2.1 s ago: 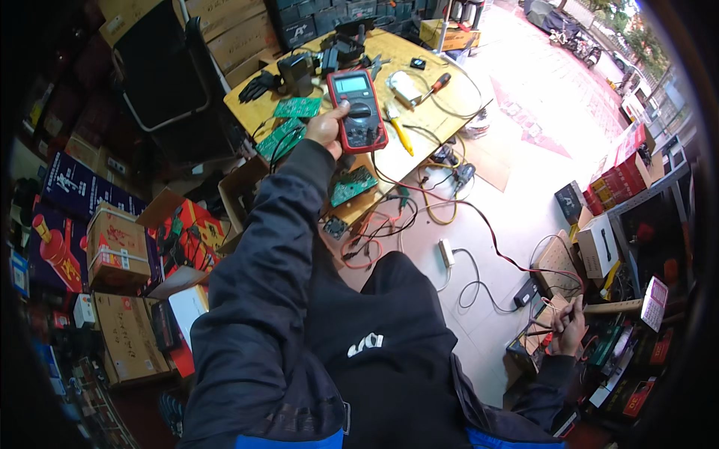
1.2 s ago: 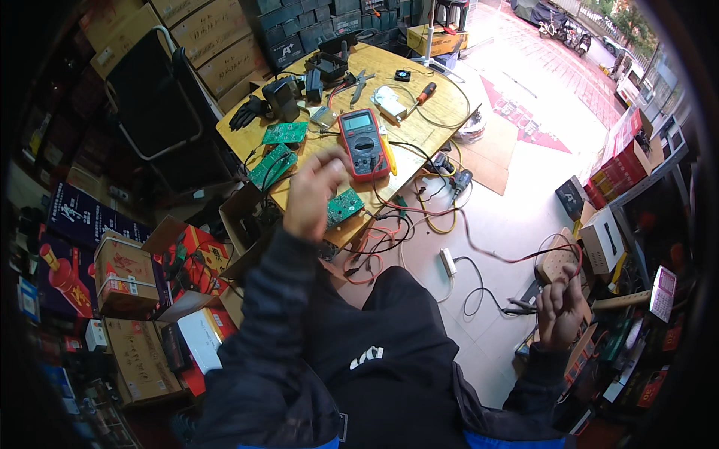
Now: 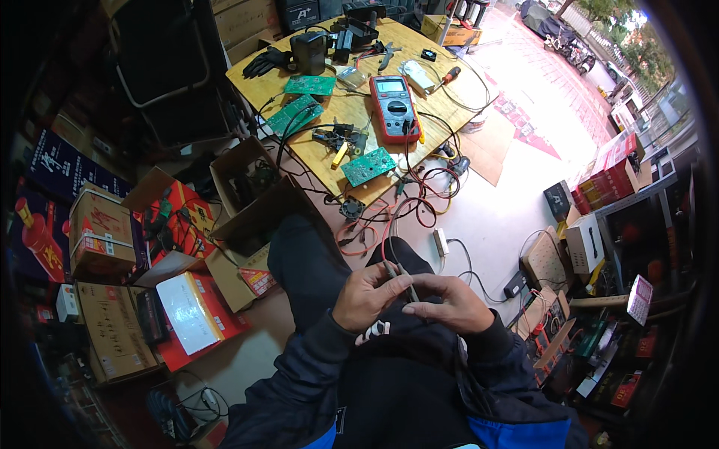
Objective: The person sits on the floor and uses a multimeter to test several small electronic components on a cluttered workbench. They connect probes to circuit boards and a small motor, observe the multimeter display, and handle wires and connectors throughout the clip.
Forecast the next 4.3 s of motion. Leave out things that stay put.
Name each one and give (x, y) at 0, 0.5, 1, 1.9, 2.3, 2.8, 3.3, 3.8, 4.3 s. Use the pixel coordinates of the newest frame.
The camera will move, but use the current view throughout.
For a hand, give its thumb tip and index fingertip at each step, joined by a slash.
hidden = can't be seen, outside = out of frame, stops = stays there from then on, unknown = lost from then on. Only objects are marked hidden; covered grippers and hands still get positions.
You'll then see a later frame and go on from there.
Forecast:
red digital multimeter: (394, 109) (393, 97) (506, 131) (484, 245) (476, 247) (467, 252) (456, 251) (447, 263) (450, 276)
red-tipped test probe with red lead: (392, 273) (361, 285) (363, 275) (439, 220) (435, 216) (434, 217) (419, 217) (415, 223) (417, 234)
black-tipped test probe with black lead: (409, 286) (380, 305) (366, 295) (444, 225) (440, 220) (437, 220) (424, 219) (418, 226) hidden
left hand: (406, 277)/(409, 282) (368, 282)/(384, 285) (373, 270)/(386, 252) (469, 225)/(458, 216) (467, 225)/(453, 207) (460, 224)/(449, 214) (445, 219)/(439, 213) (439, 226)/(435, 220) (439, 239)/(441, 240)
right hand: (409, 315)/(402, 286) (379, 114)/(412, 84) (541, 152)/(494, 122) (510, 264)/(480, 240) (509, 266)/(483, 245) (494, 264)/(470, 252) (474, 273)/(477, 249) (464, 283)/(465, 254) (476, 258)/(475, 238)

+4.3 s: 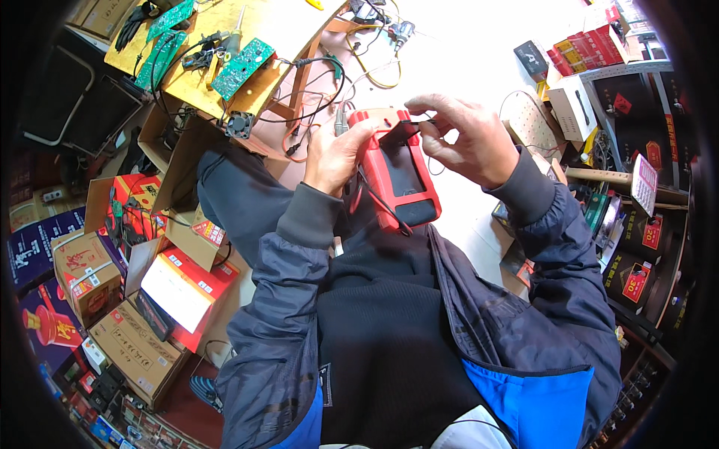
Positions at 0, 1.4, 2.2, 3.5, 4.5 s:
red digital multimeter: (393, 168) outside outside stops
red-tipped test probe with red lead: (339, 123) (325, 209) (327, 202) (294, 210) (198, 183)
black-tipped test probe with black lead: hidden (329, 205) (325, 213) (404, 115) (337, 109)
left hand: (369, 122)/(376, 121) (307, 170)/(331, 167) (315, 175)/(334, 168) (266, 217)/(274, 189) (204, 164)/(196, 161)
right hand: (424, 138)/(413, 110) outside outside (399, 120)/(385, 110) (306, 115)/(308, 96)

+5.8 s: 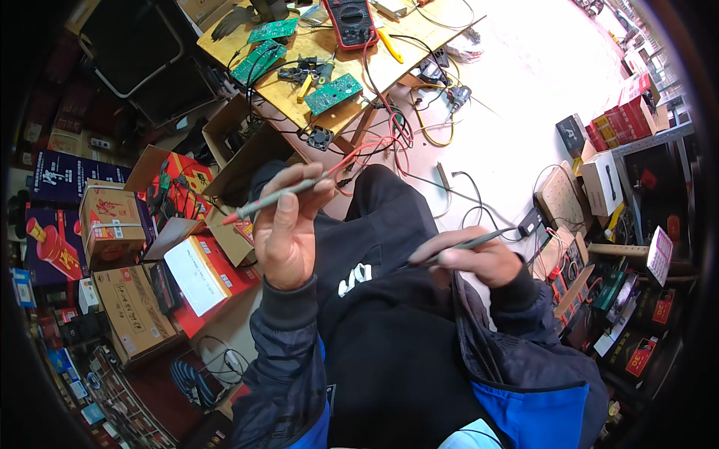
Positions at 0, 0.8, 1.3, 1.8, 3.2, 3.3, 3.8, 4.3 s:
red-tipped test probe with red lead: (273, 199) (463, 238) hidden hidden hidden hidden (501, 191) (497, 193)
black-tipped test probe with black lead: (461, 247) (492, 145) hidden hidden hidden hidden (488, 204) (473, 209)
left hand: (282, 193)/(299, 167) (465, 239)/(463, 239) (477, 271)/(478, 261) (411, 94)/(425, 104) (367, 43)/(393, 44) (380, 56)/(408, 66) (423, 173)/(465, 194) (442, 54)/(468, 80)
right hand: (444, 257)/(421, 263) (479, 180)/(472, 154) (438, 163)/(424, 168) (509, 185)/(499, 182) (542, 189)/(537, 208) (545, 188)/(539, 210) (509, 163)/(503, 187) (496, 167)/(489, 186)

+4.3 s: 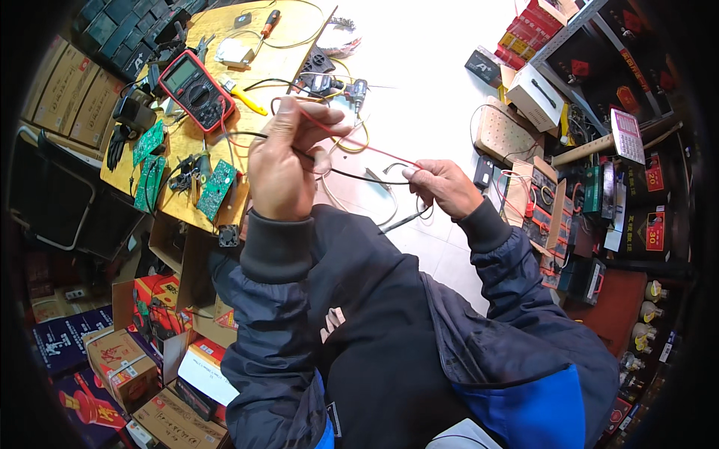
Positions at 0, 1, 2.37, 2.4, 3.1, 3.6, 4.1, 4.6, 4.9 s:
red-tipped test probe with red lead: (420, 193) (418, 184) (271, 215) (275, 206) (322, 169) (356, 191) (352, 196) (312, 192) (307, 188)
black-tipped test probe with black lead: (402, 222) (344, 268) (203, 293) (200, 288) (186, 265) (188, 288) (173, 282) (159, 279) (144, 244)
left hand: (278, 102)/(320, 112) (351, 257)/(377, 271) (213, 282)/(213, 266) (209, 280)/(210, 267) (189, 246)/(190, 238) (189, 273)/(185, 259) (177, 265)/(176, 253) (162, 257)/(162, 245) (149, 222)/(155, 213)
right hand: (405, 169)/(409, 189) (419, 139)/(401, 162) (255, 231)/(246, 215) (258, 219)/(251, 203) (298, 169)/(302, 163) (326, 192)/(326, 181) (317, 204)/(317, 190) (281, 202)/(284, 189) (273, 193)/(273, 180)

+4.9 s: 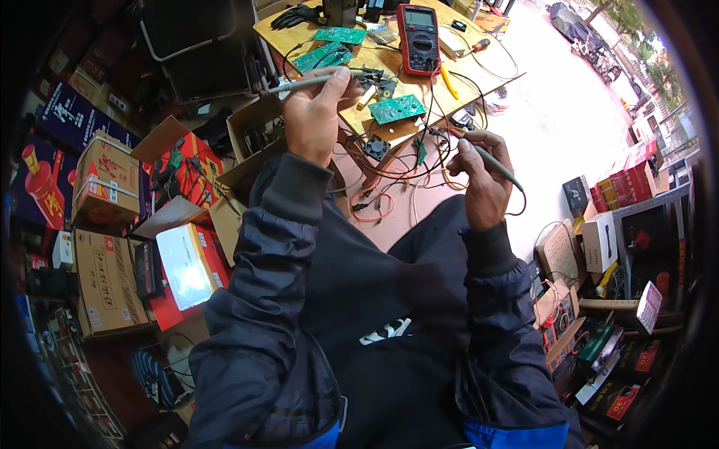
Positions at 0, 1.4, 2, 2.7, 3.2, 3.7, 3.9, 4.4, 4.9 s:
red-tipped test probe with red lead: (490, 161) (451, 107) (443, 84) (452, 87) (455, 103) (451, 123) (451, 126) (434, 122) (434, 128)
black-tipped test probe with black lead: (309, 82) (321, 99) (318, 97) (320, 97) (318, 96) (323, 103) (325, 107) stops
green circuit board: (397, 109) (392, 104) (385, 100) (390, 106) (392, 103) (396, 109) (396, 110) (393, 108) (396, 113)
left hand: (342, 71)/(346, 72) (340, 92)/(348, 96) (331, 88)/(344, 92) (331, 89)/(346, 92) (331, 86)/(347, 91) (341, 95)/(349, 97) (342, 100)/(348, 101) stops
right hand: (465, 144)/(467, 136) (419, 106)/(430, 92) (408, 89)/(425, 75) (421, 97)/(414, 89) (420, 103)/(435, 91) (421, 117)/(435, 104) (422, 118)/(438, 106) (427, 109)/(412, 102) (429, 116)/(413, 112)

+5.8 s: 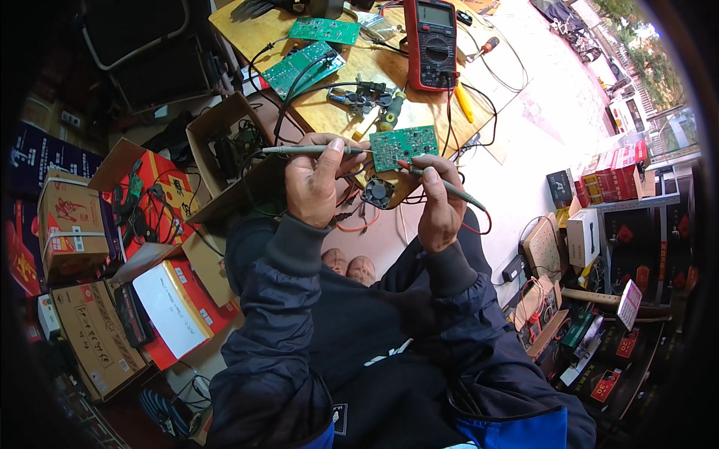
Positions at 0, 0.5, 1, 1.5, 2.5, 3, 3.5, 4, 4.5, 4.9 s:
black-tipped test probe with black lead: (312, 149) (315, 152) (320, 154) (327, 162) stops
left hand: (336, 141)/(343, 142) (344, 146)/(350, 145) (348, 147)/(354, 147) (354, 155)/(360, 151) stops
right hand: (430, 171)/(417, 159) (426, 171)/(420, 161) (425, 168)/(420, 159) (422, 169)/(419, 160) (419, 167)/(418, 159) (417, 166)/(417, 159) (418, 168)/(415, 164) (418, 170)/(412, 166) (423, 165)/(418, 160) (411, 161)/(417, 157)

